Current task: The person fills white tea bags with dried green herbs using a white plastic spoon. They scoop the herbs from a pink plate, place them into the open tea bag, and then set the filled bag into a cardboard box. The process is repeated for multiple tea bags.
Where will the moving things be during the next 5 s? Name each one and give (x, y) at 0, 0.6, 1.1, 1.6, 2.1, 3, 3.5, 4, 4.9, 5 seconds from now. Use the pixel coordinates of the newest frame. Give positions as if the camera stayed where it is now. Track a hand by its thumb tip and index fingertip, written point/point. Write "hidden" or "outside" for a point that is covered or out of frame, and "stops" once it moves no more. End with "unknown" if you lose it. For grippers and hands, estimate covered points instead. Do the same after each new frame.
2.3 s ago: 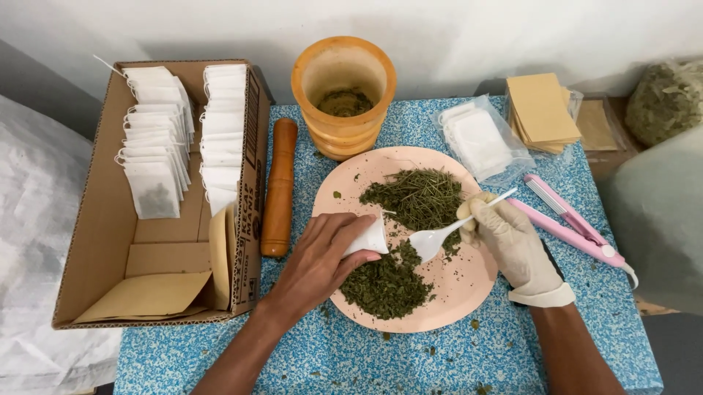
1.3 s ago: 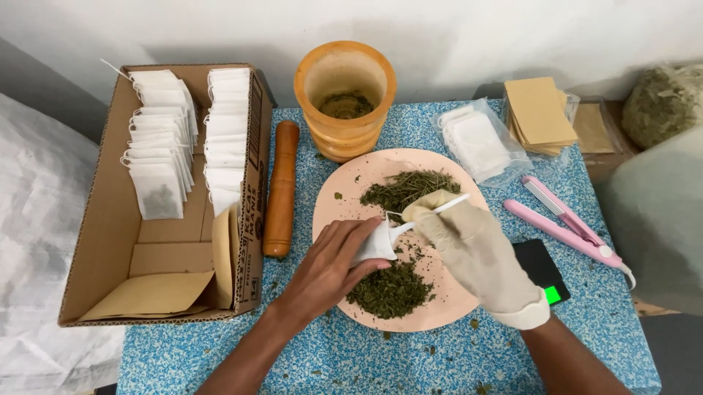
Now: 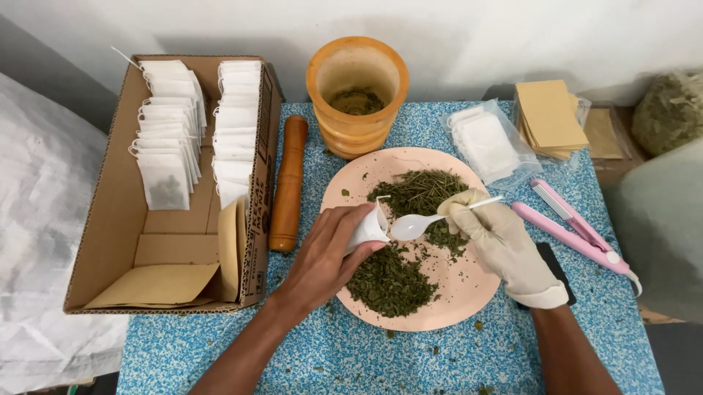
white plastic spoon: (436, 218) (428, 236) (452, 223) (445, 211) (426, 228) (446, 212) (408, 227) (422, 228) (451, 212) (449, 209)
white tea bag with herbs: (367, 229) (368, 229) (370, 231) (375, 233) (381, 233) (364, 224) (364, 224) (365, 224) (380, 235) (383, 237)
left hand: (379, 247)/(372, 205) (378, 247)/(375, 207) (381, 247)/(379, 210) (388, 253)/(380, 209) (385, 255)/(381, 210) (373, 243)/(368, 203) (373, 240)/(367, 201) (373, 240)/(370, 203) (385, 255)/(386, 215) (388, 258)/(389, 218)
right hand: (458, 203)/(443, 217) (443, 214)/(431, 227) (479, 196)/(463, 207) (474, 193)/(457, 201) (429, 227)/(417, 223) (467, 210)/(453, 205) (425, 223)/(407, 223) (444, 212)/(426, 217) (477, 189)/(464, 195) (472, 186)/(457, 193)

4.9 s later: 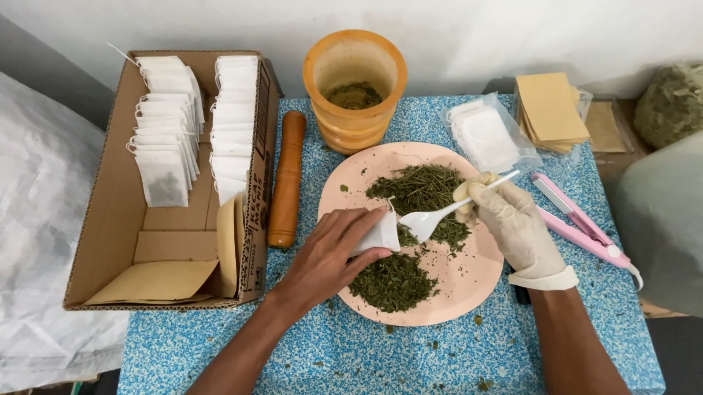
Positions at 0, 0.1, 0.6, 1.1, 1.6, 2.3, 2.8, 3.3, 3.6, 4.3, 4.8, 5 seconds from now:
white plastic spoon: (449, 210) (447, 207) (418, 218) (426, 241) (428, 214) (412, 232) (427, 225) (459, 208) (444, 206) (428, 244) (427, 232) (433, 239)
white tea bag with herbs: (378, 234) (381, 235) (381, 230) (378, 226) (358, 219) (361, 221) (359, 220) (367, 224) (375, 228) (379, 227) (352, 214) (354, 214)
left hand: (383, 254)/(383, 213) (386, 257)/(387, 216) (386, 255)/(383, 212) (381, 249)/(373, 206) (370, 233)/(360, 194) (371, 238)/(364, 199) (368, 234)/(362, 198) (374, 243)/(369, 205) (383, 249)/(376, 209) (380, 250)/(373, 206) (367, 231)/(355, 191) (368, 232)/(356, 193)
right hand: (475, 187)/(462, 193) (469, 184)/(455, 191) (427, 201)/(416, 207) (427, 253)/(418, 231) (446, 206)/(429, 215) (431, 223)/(415, 229) (448, 206)/(432, 215) (488, 188)/(475, 193) (471, 189)/(452, 196) (425, 248)/(417, 232) (449, 220)/(431, 233) (458, 222)/(435, 230)

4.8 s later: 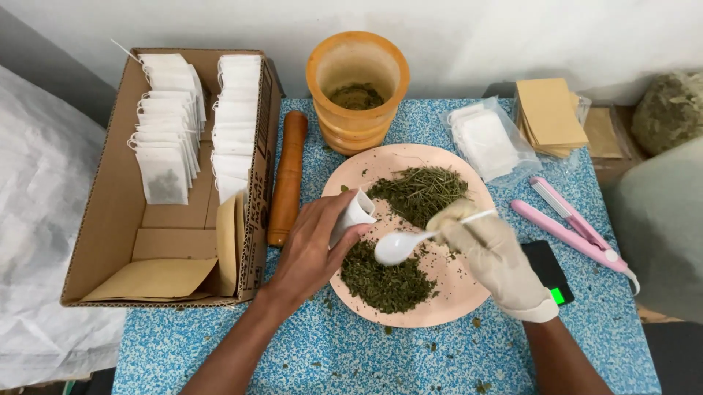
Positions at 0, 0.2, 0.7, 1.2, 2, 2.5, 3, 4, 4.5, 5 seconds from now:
white plastic spoon: (426, 235) (432, 242) (438, 232) (445, 235) (439, 243) (444, 241) (467, 221) (462, 232) (421, 260) (423, 268)
white tea bag with herbs: (351, 216) (353, 216) (362, 222) (366, 225) (370, 226) (373, 227) (379, 236) (369, 227) (369, 226) (387, 235)
left hand: (367, 233)/(355, 193) (367, 234)/(356, 194) (371, 240)/(365, 202) (373, 243)/(371, 206) (376, 244)/(377, 207) (380, 248)/(376, 204) (384, 260)/(379, 217) (375, 246)/(371, 209) (374, 242)/(373, 210) (387, 254)/(387, 223)
right hand: (449, 224)/(430, 236) (457, 226)/(435, 233) (460, 221)/(441, 229) (471, 221)/(452, 230) (460, 225)/(446, 238) (465, 221)/(451, 233) (500, 205)/(483, 208) (480, 244)/(465, 230) (431, 286)/(421, 261) (396, 253)/(401, 230)

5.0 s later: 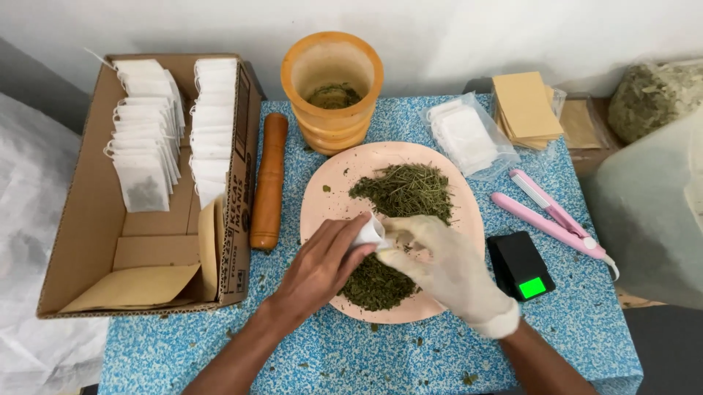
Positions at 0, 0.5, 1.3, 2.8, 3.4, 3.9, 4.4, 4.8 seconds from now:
left hand: (371, 252)/(369, 220) (351, 237)/(358, 206) (360, 239)/(366, 232) (360, 238)/(358, 241) (358, 236)/(354, 241) (359, 240)/(364, 236) (358, 237)/(362, 231) (361, 238)/(358, 242)
right hand: (378, 250)/(384, 227) (376, 230)/(374, 205) (384, 225)/(388, 218) (368, 239)/(371, 225) (375, 232)/(374, 225) (377, 228)/(372, 225) (353, 257)/(357, 246) (363, 239)/(364, 229)

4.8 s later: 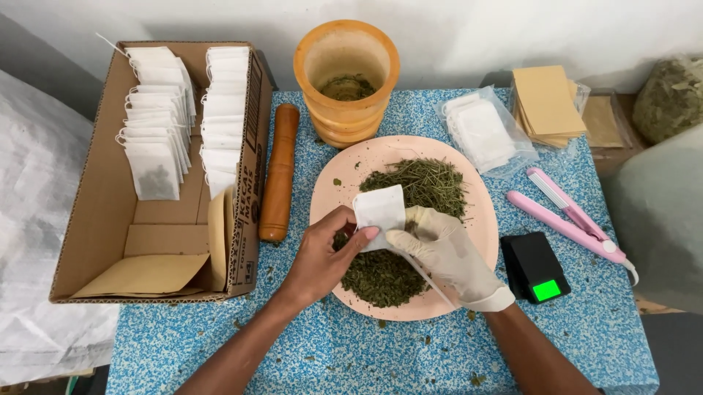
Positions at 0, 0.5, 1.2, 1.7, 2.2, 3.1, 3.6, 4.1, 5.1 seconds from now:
white tea bag with herbs: (381, 217) (381, 222) (389, 233) (438, 220) (553, 250) (537, 250) (547, 248) (460, 214) (156, 165)
left hand: (373, 231)/(370, 236) (375, 234)/(368, 241) (379, 243)/(371, 248) (381, 249)/(383, 246) (375, 241)/(380, 226) (370, 233)/(375, 209) (367, 231)/(374, 211) (375, 238)/(381, 214) (172, 175)/(124, 125)
right hand: (375, 233)/(376, 222) (379, 229)/(377, 221) (400, 220)/(405, 215) (460, 198)/(458, 185) (575, 233)/(572, 226) (567, 245)/(586, 272) (571, 248)/(595, 257) (484, 216)/(492, 204) (189, 145)/(189, 142)

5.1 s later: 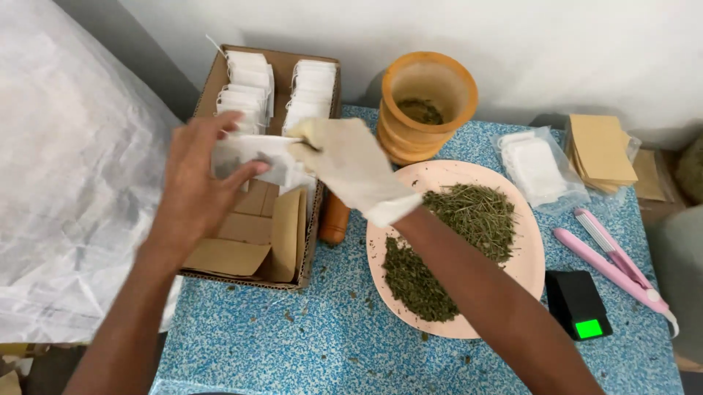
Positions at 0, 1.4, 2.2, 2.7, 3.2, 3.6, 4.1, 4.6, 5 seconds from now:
white tea bag with herbs: (255, 159) (229, 170) stops
empty white tea bag: hidden hidden hidden hidden hidden (549, 188) (567, 195) (530, 227) (467, 228)
left hand: (267, 170)/(240, 120) (339, 196)/(333, 146) (549, 198)/(535, 188) (526, 192)/(536, 186) (521, 190)/(531, 186) (519, 189)/(535, 181) (518, 190)/(534, 182) (520, 226)/(508, 213) (453, 231)/(439, 239)
right hand: (290, 145)/(287, 143) (365, 179)/(364, 172) (556, 212)/(552, 205) (544, 203)/(543, 205) (540, 201)/(543, 204) (553, 204)/(555, 200) (590, 217)/(590, 212) (560, 221)/(564, 212) (477, 231)/(479, 233)

